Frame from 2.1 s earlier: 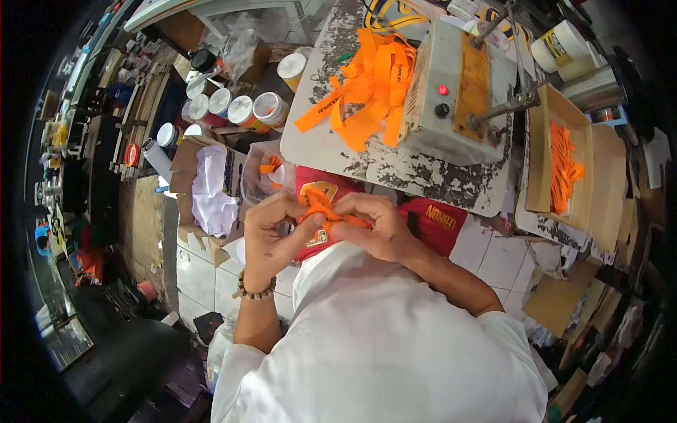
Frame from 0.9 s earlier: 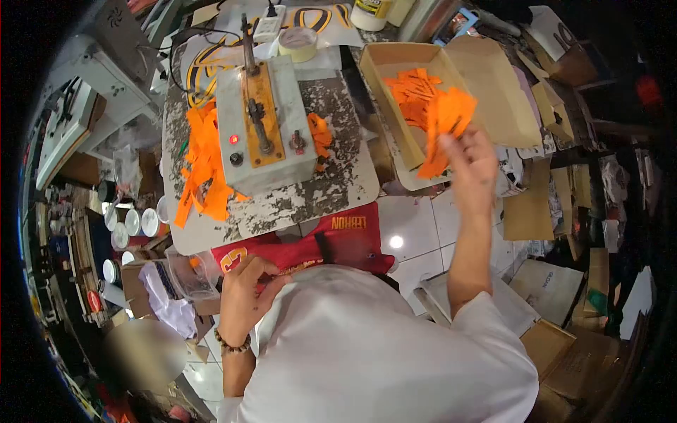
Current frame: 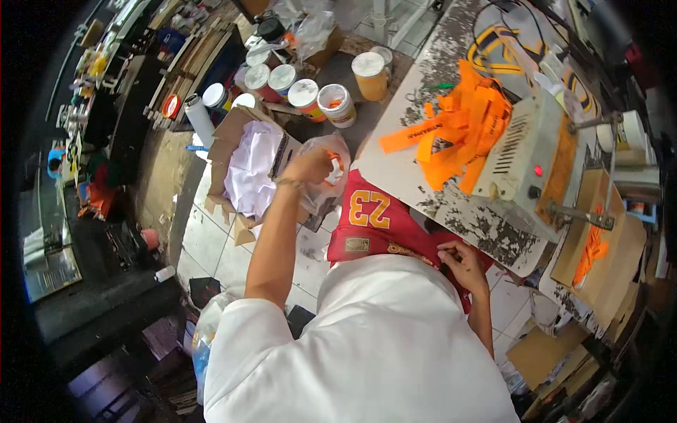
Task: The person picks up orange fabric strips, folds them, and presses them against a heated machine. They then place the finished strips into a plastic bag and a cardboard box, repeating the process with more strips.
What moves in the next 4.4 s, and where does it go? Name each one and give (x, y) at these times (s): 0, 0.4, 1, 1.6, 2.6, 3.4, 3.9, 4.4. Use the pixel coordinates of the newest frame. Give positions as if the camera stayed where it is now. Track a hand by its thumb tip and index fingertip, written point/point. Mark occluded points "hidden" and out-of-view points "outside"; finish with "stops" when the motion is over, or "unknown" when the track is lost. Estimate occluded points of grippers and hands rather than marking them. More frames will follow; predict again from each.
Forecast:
tangled handful of orange fabric strips: hidden hidden hidden (336, 173) (320, 185) (347, 216) (381, 232) (380, 240)
left hand: (326, 166)/(324, 166) (341, 164)/(337, 164) (339, 160)/(338, 161) (337, 154)/(337, 148) (315, 179)/(312, 168) (346, 211)/(345, 198) (374, 239)/(366, 218) (368, 230)/(359, 209)
right hand: (439, 252)/(439, 247) (368, 226)/(362, 211) (344, 175)/(347, 154) (344, 180)/(342, 155) (348, 186)/(343, 156) (358, 202)/(342, 192) (378, 221)/(373, 212) (374, 231)/(365, 227)

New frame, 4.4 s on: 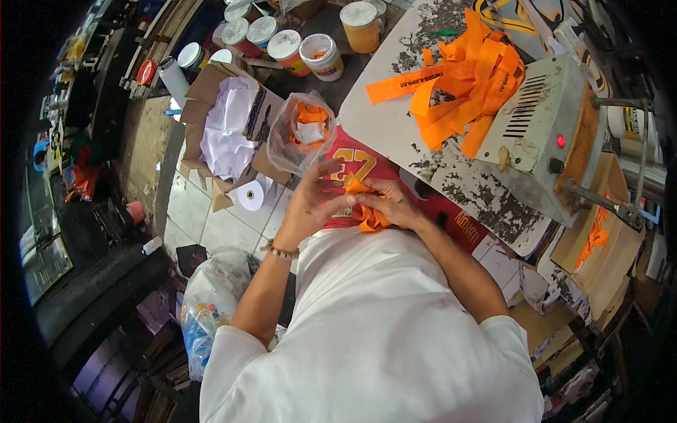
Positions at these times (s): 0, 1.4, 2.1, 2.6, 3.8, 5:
tangled handful of orange fabric strips: (366, 205) (367, 210) (373, 206) (394, 218) (409, 222) (432, 89)
left hand: (352, 193)/(342, 169) (325, 179)/(331, 178) (302, 195)/(297, 179) (337, 188)/(344, 177) (432, 68)/(421, 58) outside
right hand: (359, 194)/(349, 189) (360, 202)/(344, 191) (364, 192)/(346, 182) (373, 191)/(359, 191) (413, 174)/(394, 151) (458, 88)/(472, 61)

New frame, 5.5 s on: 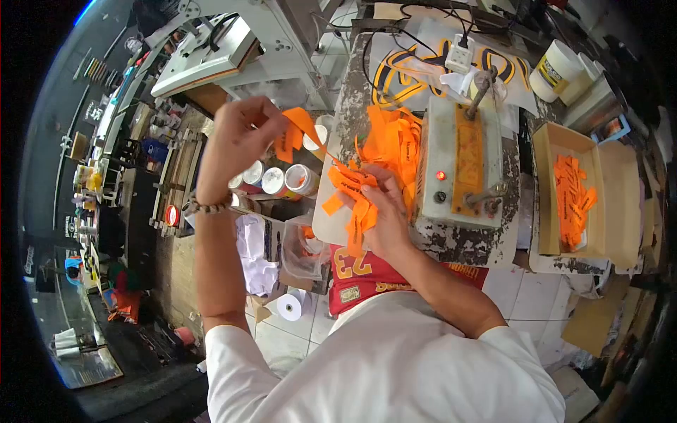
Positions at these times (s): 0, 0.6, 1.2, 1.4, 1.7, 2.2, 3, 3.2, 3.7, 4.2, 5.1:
tangled handful of orange fabric strips: (353, 199) (359, 201) (354, 212) (352, 216) (343, 219) (352, 206) (354, 226) (363, 260) (437, 299) (552, 287) hidden
long printed orange fabric strip: (296, 127) (351, 129) (371, 121) stops
long printed orange fabric strip: hidden hidden hidden hidden (325, 197) (306, 162) (350, 200) (353, 202) hidden hidden hidden
short orange fabric strip: hidden hidden hidden hidden hidden hidden hidden hidden (435, 316) (511, 320) (471, 294)
left hand: (282, 118)/(279, 123) (318, 147)/(307, 151) (343, 238)/(342, 234) (298, 231)/(298, 226) (314, 199)/(313, 196) (286, 153)/(288, 154) (358, 245)/(353, 229) (351, 254)/(349, 239) (439, 290)/(440, 275) (568, 277)/(564, 269) (460, 301)/(471, 277)
right hand: (365, 186)/(366, 165) (376, 183)/(375, 166) (367, 201)/(364, 175) (367, 210)/(359, 183) (363, 204)/(353, 185) (364, 191)/(363, 180) (368, 215)/(369, 206) (386, 262)/(387, 251) (448, 313)/(490, 255) (516, 321)/(565, 289) (477, 297)/(493, 269)

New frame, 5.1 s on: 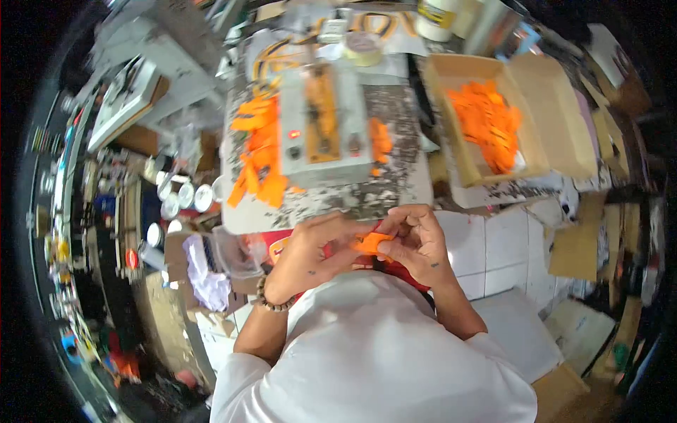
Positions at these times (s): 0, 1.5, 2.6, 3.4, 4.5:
short orange fabric strip: (371, 244) (246, 243) (243, 248) hidden hidden
loose orange fabric strips: hidden (238, 236) (191, 266) (228, 260) (238, 257)
left hand: (361, 254)/(364, 225) (235, 242)/(235, 238) (170, 268)/(175, 258) (229, 305)/(229, 294) (198, 305)/(193, 298)
right hand: (381, 245)/(390, 211) (249, 242)/(243, 239) (243, 253)/(234, 243) (227, 235)/(222, 229) (247, 236)/(244, 234)

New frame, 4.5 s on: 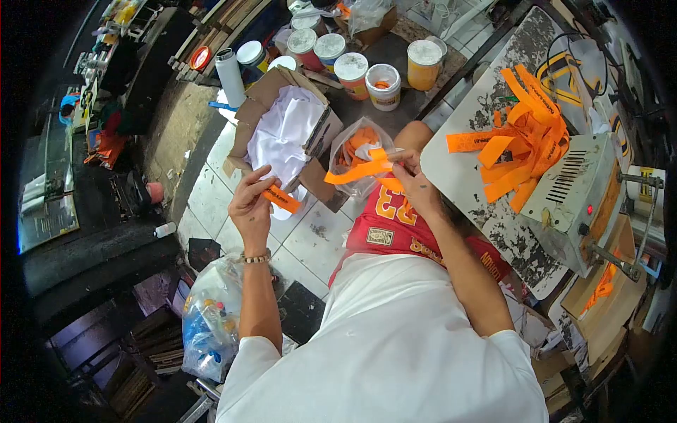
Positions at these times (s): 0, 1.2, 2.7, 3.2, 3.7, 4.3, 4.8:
clear plastic bag: (360, 154) (362, 147) (359, 157) (354, 158) (358, 159) (361, 164) (353, 185)
bundle of long looped orange fabric strips: hidden hidden (358, 171) (359, 170) (359, 169) (336, 153) (372, 108)
left hand: (271, 187)/(274, 177) (356, 162)/(359, 154) (379, 145)/(373, 131) (373, 155)/(371, 143) (367, 146)/(373, 135) (313, 145)/(328, 129) (390, 94)/(417, 67)
right hand: (393, 162)/(390, 156) (374, 165)/(369, 147) (386, 193)/(382, 190) (387, 199)/(382, 193) (385, 192)/(382, 188) (384, 187)/(383, 183) (387, 193)/(382, 188)

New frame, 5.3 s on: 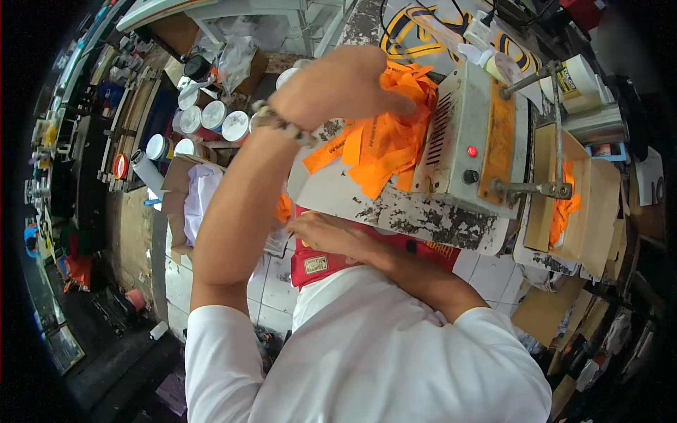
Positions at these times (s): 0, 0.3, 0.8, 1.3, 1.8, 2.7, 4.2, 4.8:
clear plastic bag: (279, 220) (265, 222) (267, 205) (264, 208) (260, 213) (267, 204) (259, 209) (257, 208)
few small orange fabric pieces: hidden hidden hidden (274, 208) (219, 209) (282, 202) (276, 207) (255, 218)
left hand: (400, 97)/(371, 71) (269, 189)/(272, 189) (280, 185)/(279, 181) (271, 196)/(275, 189) (214, 207)/(220, 208) (277, 187)/(274, 185) (266, 195)/(264, 194) (250, 217)/(250, 210)
right hand: (299, 234)/(292, 229) (301, 231)/(292, 227) (298, 232)/(294, 230) (295, 231)/(291, 227) (293, 226)/(293, 223) (290, 222)/(289, 219) (283, 225)/(280, 222) (280, 222)/(280, 218)

